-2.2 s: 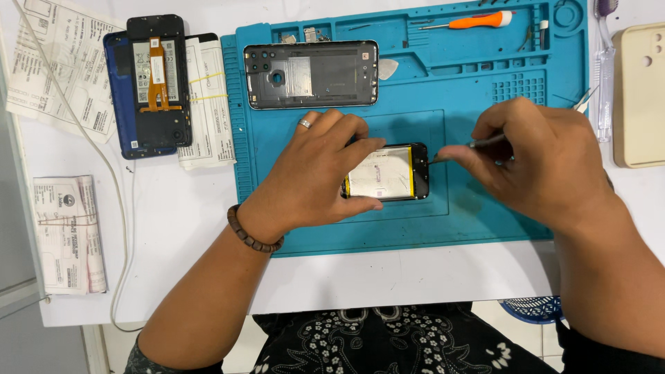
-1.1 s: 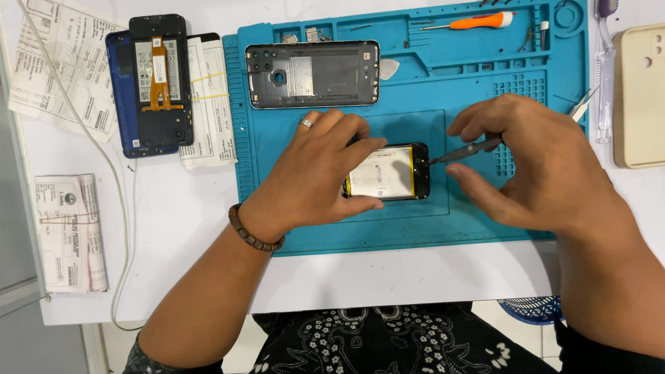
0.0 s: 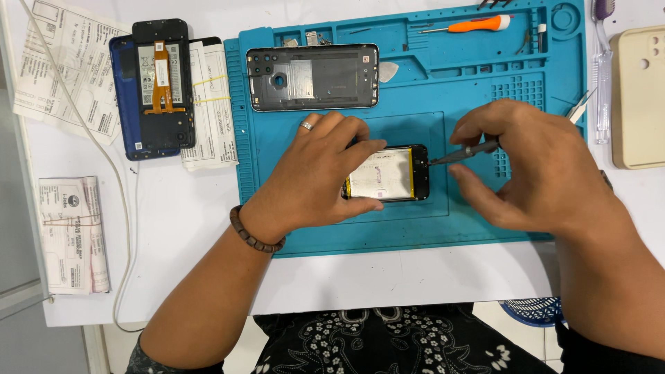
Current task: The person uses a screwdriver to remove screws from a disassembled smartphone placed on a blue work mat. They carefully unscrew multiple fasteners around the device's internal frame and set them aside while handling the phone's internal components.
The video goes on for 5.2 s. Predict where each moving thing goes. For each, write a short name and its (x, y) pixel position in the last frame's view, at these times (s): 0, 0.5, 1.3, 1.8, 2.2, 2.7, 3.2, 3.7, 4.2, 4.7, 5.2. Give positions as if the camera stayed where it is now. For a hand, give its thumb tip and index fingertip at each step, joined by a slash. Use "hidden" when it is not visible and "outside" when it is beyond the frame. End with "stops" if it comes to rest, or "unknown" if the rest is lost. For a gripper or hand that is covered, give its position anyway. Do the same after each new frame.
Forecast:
gray metal precision screwdriver: (472, 152) (471, 153) (477, 148) (487, 147) (498, 139) (476, 163) (470, 155) (468, 155) (469, 153) (469, 154) (468, 158)
left hand: (383, 212)/(382, 144) (382, 212)/(383, 143) (382, 211)/(383, 143) (402, 191)/(395, 144) (371, 132)/(351, 141) (339, 102)/(338, 92) (378, 215)/(384, 141) (377, 216)/(379, 146) (351, 209)/(344, 153) (349, 179)/(317, 154) (337, 186)/(321, 146)
right hand: (458, 166)/(463, 132) (467, 162)/(463, 137) (444, 160)/(477, 129) (465, 158)/(495, 126) (476, 143)/(531, 126) (457, 169)/(472, 146) (447, 159)/(468, 143) (446, 157)/(467, 141) (449, 153)/(473, 138) (448, 153)/(474, 139) (447, 157)/(463, 151)

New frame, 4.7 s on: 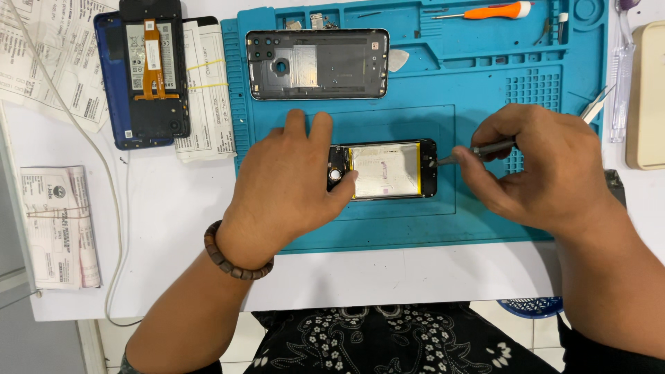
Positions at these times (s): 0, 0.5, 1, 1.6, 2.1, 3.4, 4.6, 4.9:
gray metal precision screwdriver: (482, 151) (479, 155) (479, 154) (476, 154) (479, 151) (480, 149) (466, 165) (465, 169)
black motherboard cover plate: (335, 170) (338, 165) (341, 160) (325, 159) (312, 158) (263, 67) (266, 60) (266, 60)
left hand: (353, 173)/(321, 147) (340, 180)/(324, 138) (347, 165)/(323, 147) (342, 165)/(325, 156) (321, 160)/(312, 143) (258, 63)/(239, 48) (323, 108)/(323, 107) (309, 94)/(310, 98)
right hand: (459, 149)/(488, 134) (457, 153)/(474, 147) (456, 149)/(483, 137) (453, 149)/(479, 136) (456, 148)/(484, 129) (458, 151)/(487, 126) (456, 176)/(475, 167) (455, 186)/(460, 167)

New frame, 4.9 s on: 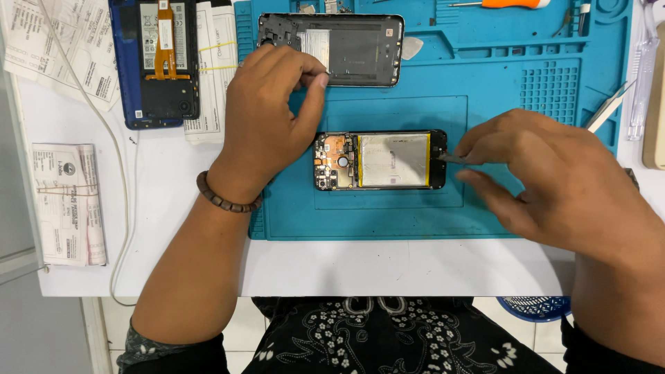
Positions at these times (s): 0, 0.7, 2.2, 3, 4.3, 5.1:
gray metal precision screwdriver: (476, 159) (480, 153) (487, 160) (475, 154) (489, 151) (490, 149)
left hand: (321, 76)/(322, 81) (327, 85)/(330, 89) (334, 90)/(337, 92) (338, 92)/(338, 96) (322, 79)/(329, 67) (397, 154)/(403, 131)
right hand: (466, 177)/(472, 156) (449, 184)/(475, 138) (454, 160)/(496, 148) (456, 163)/(484, 150) (491, 162)/(487, 142) (479, 162)/(497, 135)

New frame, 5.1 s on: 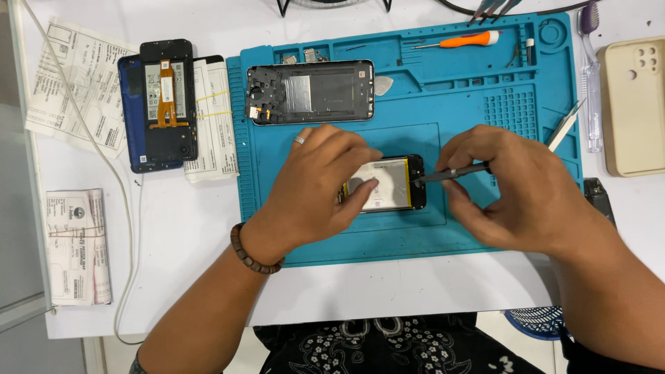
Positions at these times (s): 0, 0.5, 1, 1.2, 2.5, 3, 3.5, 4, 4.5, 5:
gray metal precision screwdriver: (457, 172) (489, 148) (470, 161) (467, 162) (436, 182) (456, 182) (456, 173) (451, 177) stops
left hand: (375, 182)/(379, 160) (345, 128)/(337, 137) (356, 160)/(347, 139) (373, 225)/(374, 153) (360, 215)/(359, 159) (343, 215)/(344, 153) (296, 149)/(301, 155) (301, 156)/(303, 165) (306, 155)/(304, 163) (310, 154)/(306, 158)
right hand: (450, 184)/(460, 160) (472, 155)/(522, 138) (453, 165)/(470, 145) (453, 165)/(470, 147) (439, 186)/(452, 183) (427, 176)/(463, 169) (428, 190)/(468, 154) (440, 198)/(459, 164) (459, 191)/(458, 177) (445, 188)/(448, 169)

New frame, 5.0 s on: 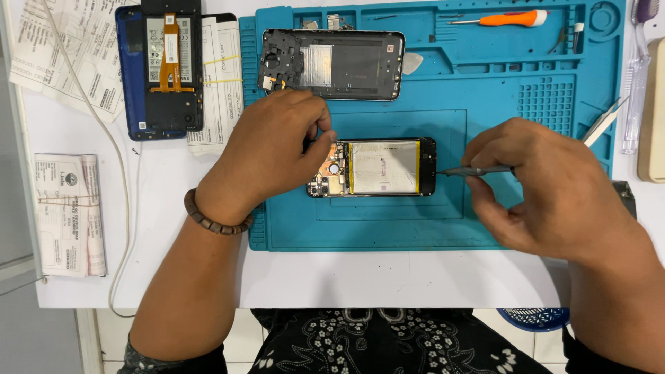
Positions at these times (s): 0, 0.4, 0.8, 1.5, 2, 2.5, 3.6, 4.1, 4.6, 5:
gray metal precision screwdriver: (480, 170) (483, 169) (503, 163) (495, 166) (484, 175) (474, 195) (475, 190) (473, 188) (474, 188) (484, 183)
left hand: (328, 133)/(323, 137) (334, 132)/(323, 138) (387, 165)/(389, 141) (343, 81)/(340, 65) (385, 195)/(389, 132) (381, 205)/(385, 137) stops
right hand: (472, 180)/(480, 160) (460, 173)/(486, 155) (481, 173)/(517, 143) (468, 175)/(505, 158) (464, 180)/(482, 161) (440, 197)/(477, 195) (434, 217)/(483, 183) (471, 202)/(479, 191) (471, 194)/(474, 187) (450, 187)/(480, 176)

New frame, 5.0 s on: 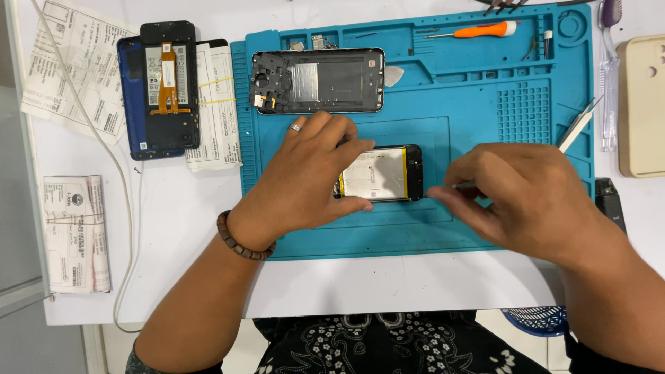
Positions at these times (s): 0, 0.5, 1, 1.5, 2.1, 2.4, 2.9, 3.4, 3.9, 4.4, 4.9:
gray metal precision screwdriver: (464, 186) (465, 183) (466, 182) (476, 182) (475, 171) (462, 183) (453, 193) (435, 200) (461, 196) (439, 197) (438, 197)
left hand: (370, 214)/(371, 147) (370, 212)/(371, 147) (369, 213)/(373, 147) (391, 208)/(390, 148) (325, 100)/(318, 106) (364, 149)/(353, 119) (382, 214)/(387, 154) (380, 213)/(387, 153) (376, 215)/(384, 148) (335, 216)/(335, 154) (327, 211)/(321, 159)
right hand: (434, 192)/(460, 179) (430, 207)/(462, 169) (431, 206)/(463, 170) (460, 192)/(480, 176) (460, 175)/(495, 167) (445, 185)/(461, 177) (436, 188)/(458, 189) (430, 216)/(440, 207) (424, 199)/(465, 186) (442, 205)/(451, 201) (430, 207)/(452, 198)

